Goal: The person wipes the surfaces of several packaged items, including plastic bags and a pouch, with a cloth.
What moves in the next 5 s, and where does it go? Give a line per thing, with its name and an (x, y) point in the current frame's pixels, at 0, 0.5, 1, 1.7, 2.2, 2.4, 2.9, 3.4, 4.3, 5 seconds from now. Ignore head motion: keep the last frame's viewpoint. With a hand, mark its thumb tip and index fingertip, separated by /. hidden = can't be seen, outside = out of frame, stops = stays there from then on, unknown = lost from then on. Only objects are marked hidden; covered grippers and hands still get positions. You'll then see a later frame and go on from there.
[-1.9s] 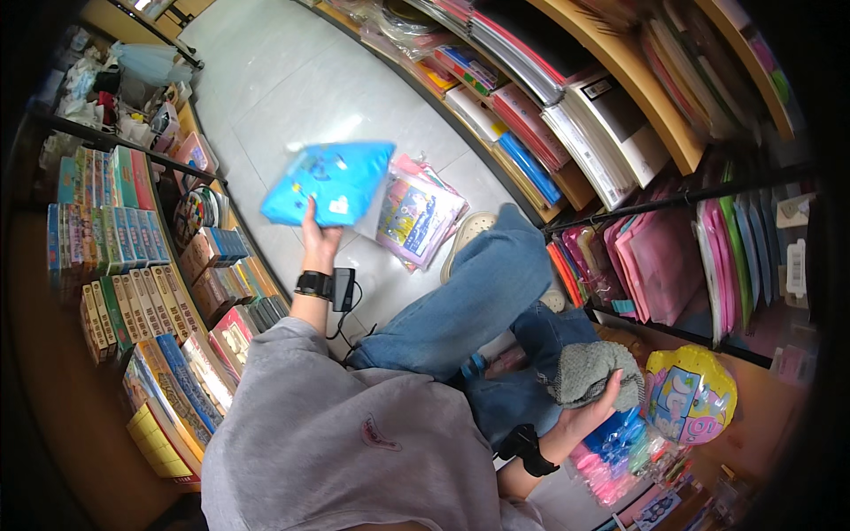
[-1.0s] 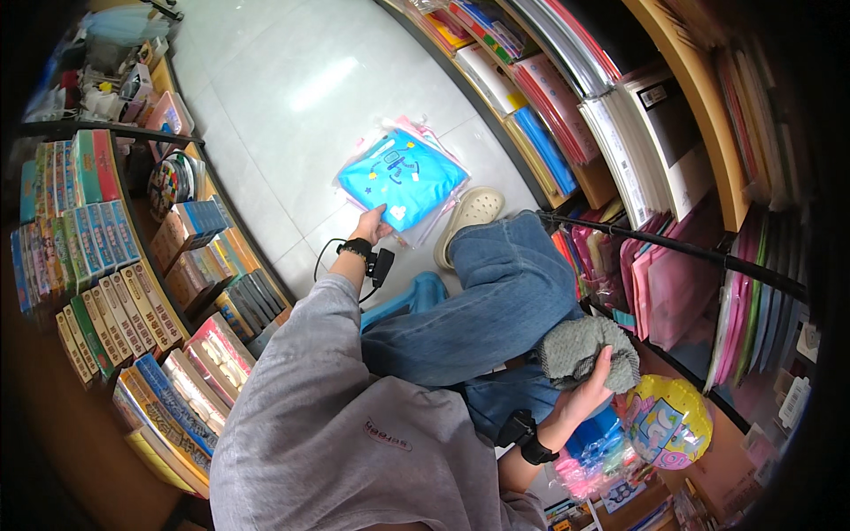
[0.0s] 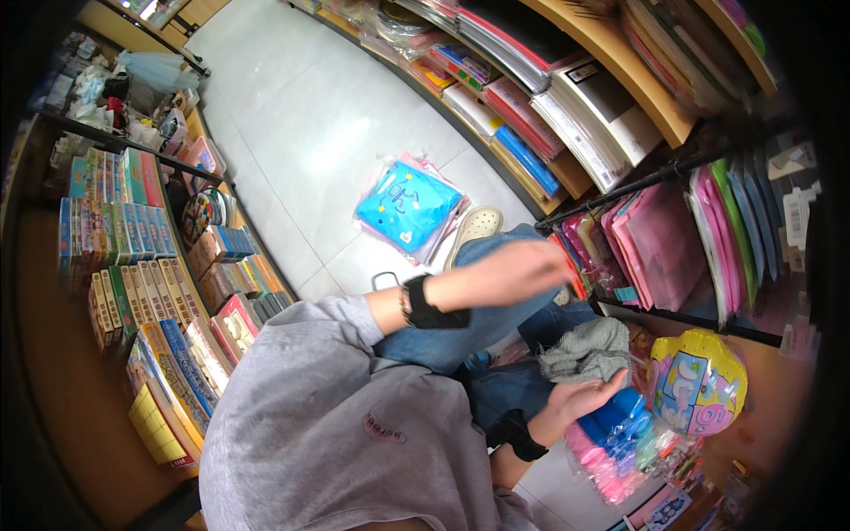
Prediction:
gray-green cleaning cloth: (588, 352) (583, 369) (548, 348) (572, 328) (549, 322) (550, 319) (569, 334) (536, 340) (538, 322) (582, 344)
left hand: (569, 279)/(558, 275) (586, 381)/(613, 336) (576, 354)/(600, 333) (543, 275)/(540, 254) (550, 267)/(558, 278) (559, 301)/(543, 304) (549, 349)/(564, 346) (553, 318)/(563, 315) (538, 311)/(533, 311) (617, 216)/(611, 218)
right hand: (626, 370)/(621, 343) (602, 377)/(595, 344) (592, 355)/(587, 324) (613, 355)/(605, 318) (589, 341)/(574, 314) (588, 340)/(571, 307) (580, 343)/(572, 318) (550, 342)/(541, 320) (549, 320)/(570, 309) (600, 340)/(596, 322)

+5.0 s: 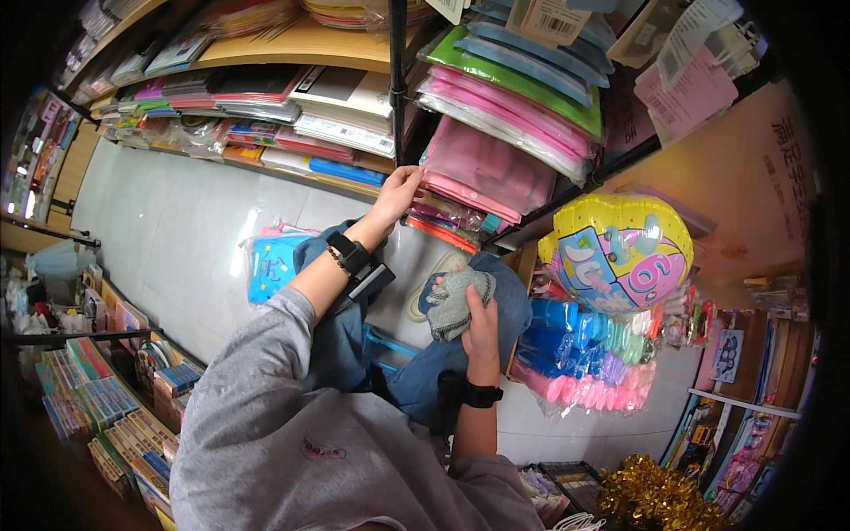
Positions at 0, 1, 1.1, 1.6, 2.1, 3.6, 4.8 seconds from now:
gray-green cleaning cloth: (456, 300) (506, 210) (507, 199) (496, 272) (487, 286) (400, 201) (428, 197)
pink fabric item in frosted zip bag: (489, 165) (484, 153) (481, 150) (492, 158) (476, 161) (460, 173) (463, 173)
left hand: (421, 167)/(425, 170) (436, 171)/(442, 176) (440, 168)/(448, 172) (454, 160)/(460, 167) (423, 149)/(434, 154) (384, 163)/(410, 175) (403, 175)/(417, 177)
right hand: (470, 285)/(459, 271) (505, 203)/(525, 187) (507, 190)/(525, 176) (503, 273)/(517, 252) (488, 291)/(508, 272) (405, 206)/(398, 188) (436, 219)/(426, 208)

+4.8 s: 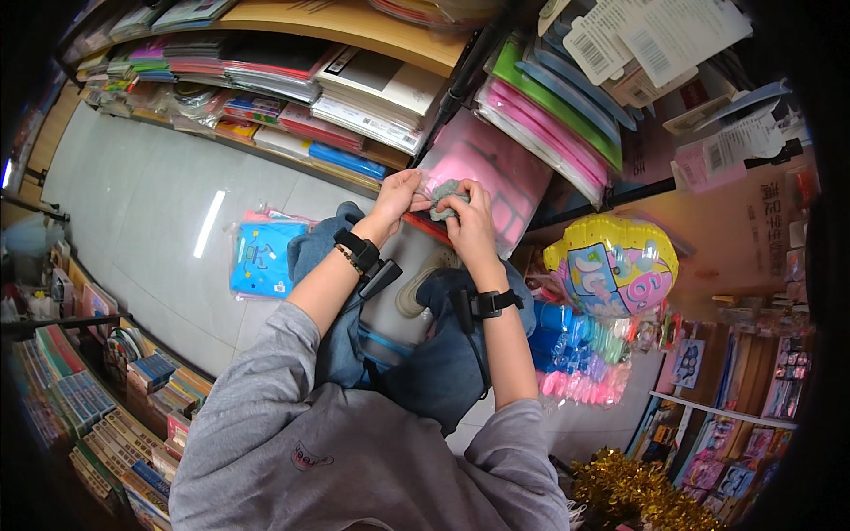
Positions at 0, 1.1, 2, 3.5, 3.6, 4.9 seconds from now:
gray-green cleaning cloth: (448, 198) (458, 174) (520, 203) (462, 165) stops
left hand: (419, 172)/(432, 176) (442, 181)/(452, 193) (448, 184)/(452, 192) (458, 223)/(461, 222) stops
right hand: (453, 220)/(446, 209) (463, 194)/(457, 174) (527, 204)/(535, 183) (471, 160)/(462, 148) (466, 162)/(457, 151) (475, 183)/(459, 164)

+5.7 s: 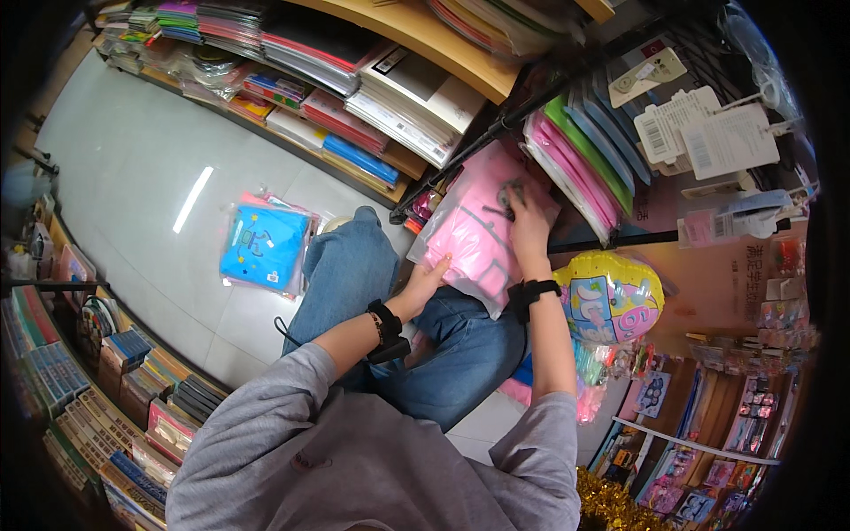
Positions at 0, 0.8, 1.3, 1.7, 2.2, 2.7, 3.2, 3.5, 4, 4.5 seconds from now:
gray-green cleaning cloth: (511, 198) (465, 196) (497, 143) (462, 193) (462, 200) (462, 208) (518, 175) (472, 158) (472, 192) (470, 231)
right hand: (518, 214)/(509, 192) (477, 204)/(464, 195) (498, 138)/(507, 140) (471, 198)/(461, 188) (547, 193)/(553, 182) (470, 221)/(461, 206) (528, 170)/(539, 160) (478, 161)/(475, 152) (567, 201)/(573, 190) (488, 243)/(478, 229)

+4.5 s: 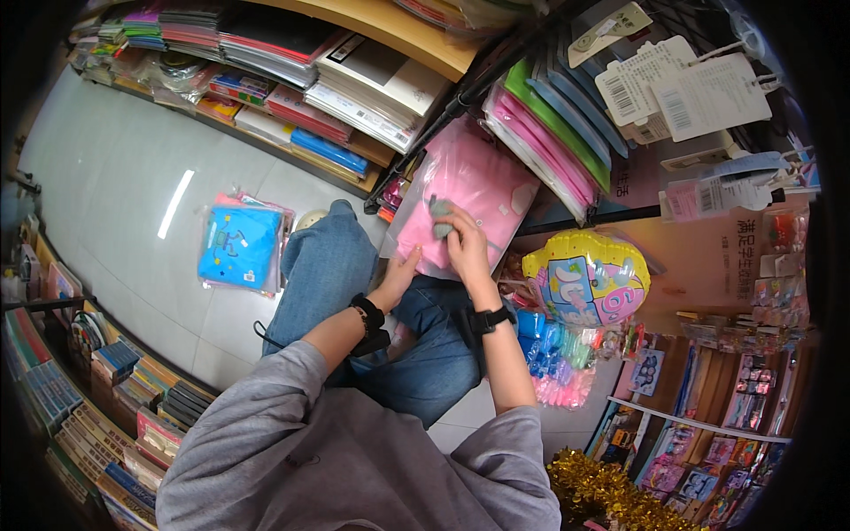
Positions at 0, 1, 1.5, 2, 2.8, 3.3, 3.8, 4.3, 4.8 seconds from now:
gray-green cleaning cloth: (441, 218) (515, 218) (509, 205) (462, 275) hidden hidden hidden hidden hidden
pink fabric item in frosted zip bag: (462, 206) (451, 214) (445, 205) (452, 212) (445, 317) (437, 316) (415, 309) (410, 316) (418, 321)
left hand: (419, 249)/(424, 246) (404, 230)/(411, 235) (400, 232)/(406, 230) (404, 232)/(409, 233) (352, 340)/(383, 338) (342, 300)/(343, 266) (348, 313)/(359, 305) (345, 298)/(353, 286) (317, 249)/(362, 253)
right hand: (460, 228)/(449, 215) (524, 232)/(522, 213) (515, 209)/(525, 193) (474, 269)/(477, 256) (440, 328)/(433, 315) (440, 330)/(432, 317) (436, 329)/(426, 316) (434, 333)/(424, 320) (443, 334)/(432, 321)

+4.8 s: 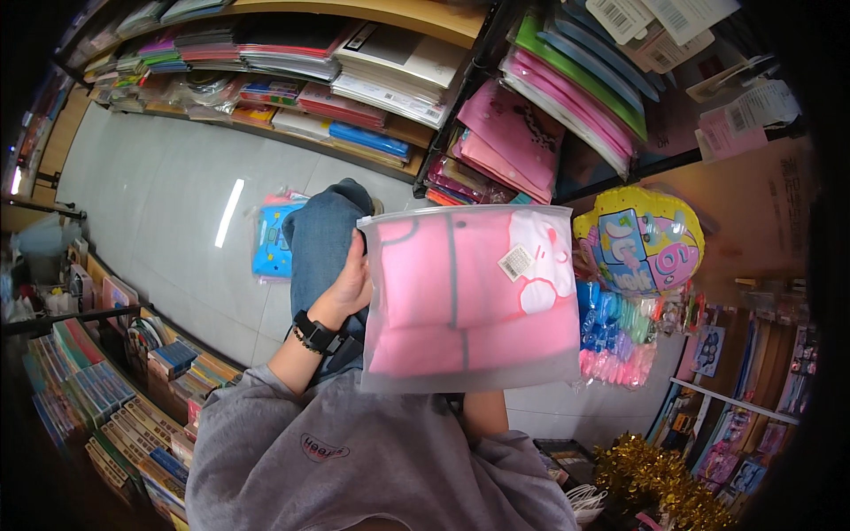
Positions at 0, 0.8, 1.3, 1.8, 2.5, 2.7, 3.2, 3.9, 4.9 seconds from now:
gray-green cleaning cloth: hidden hidden (563, 226) (445, 189) (495, 167) (426, 215) (501, 205) (467, 290) (510, 269)
pink fabric item in frosted zip bag: (469, 296) (485, 234) (487, 204) (488, 199) (475, 209) (486, 203) (479, 202) (470, 188) (465, 186)
left hand: (358, 229)/(405, 229) (381, 203)/(416, 199) (413, 185)/(443, 181) (394, 193)/(447, 183) (409, 185)/(450, 178) (398, 189)/(441, 186) (441, 188)/(461, 185) (407, 186)/(436, 185) (406, 187)/(439, 188)
right hand: (497, 309)/(485, 297) (561, 271)/(550, 263) (568, 216)/(584, 201) (447, 199)/(439, 175) (489, 181)/(486, 163) (439, 224)/(427, 208) (497, 218)/(505, 200) (486, 303)/(475, 299) (532, 271)/(521, 258)

